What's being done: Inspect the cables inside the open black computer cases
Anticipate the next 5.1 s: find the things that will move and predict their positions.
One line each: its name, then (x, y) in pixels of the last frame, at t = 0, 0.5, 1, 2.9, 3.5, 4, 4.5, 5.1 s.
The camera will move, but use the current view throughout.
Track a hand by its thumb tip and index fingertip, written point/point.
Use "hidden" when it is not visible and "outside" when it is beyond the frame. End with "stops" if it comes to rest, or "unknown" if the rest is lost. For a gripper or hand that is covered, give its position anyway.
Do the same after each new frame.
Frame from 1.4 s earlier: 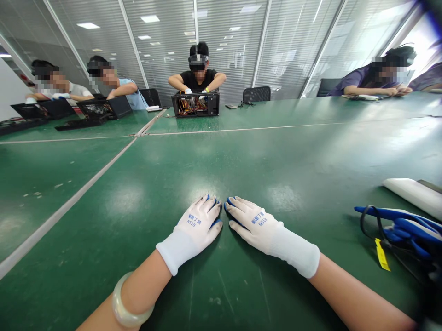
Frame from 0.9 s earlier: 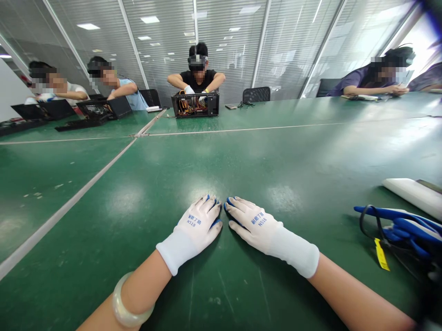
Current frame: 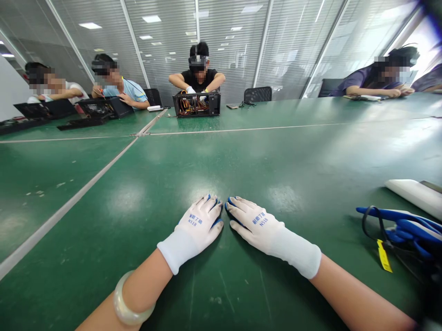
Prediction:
open black computer case: (197, 104) (197, 104) (197, 104) hidden (220, 157) (203, 268) (220, 268) (220, 268)
left hand: (221, 221)/(221, 207) (221, 221)/(221, 206) (221, 221)/(221, 207) (225, 225)/(224, 205) (151, 292)/(181, 252) outside (127, 249)/(154, 205) (188, 214)/(183, 215)

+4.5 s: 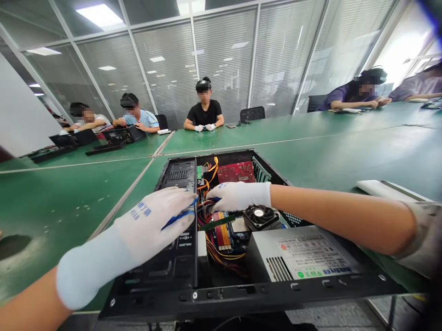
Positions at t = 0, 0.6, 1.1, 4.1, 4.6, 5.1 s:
open black computer case: (231, 237) (231, 237) (231, 237) (91, 206) hidden hidden
left hand: (190, 217)/(195, 200) (209, 210)/(205, 211) (212, 210)/(205, 211) (114, 194)/(104, 200) unknown
right hand: (211, 212)/(209, 206) (230, 215)/(214, 213) (222, 208)/(222, 208) (63, 308)/(96, 254) unknown

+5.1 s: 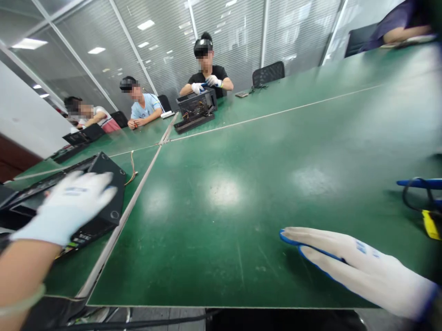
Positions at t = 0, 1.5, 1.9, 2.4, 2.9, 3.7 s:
right hand: (306, 252)/(287, 234) (271, 206)/(260, 195) (220, 249)/(222, 258) (200, 292)/(211, 294) (200, 301)/(217, 302) (203, 266)/(211, 270)

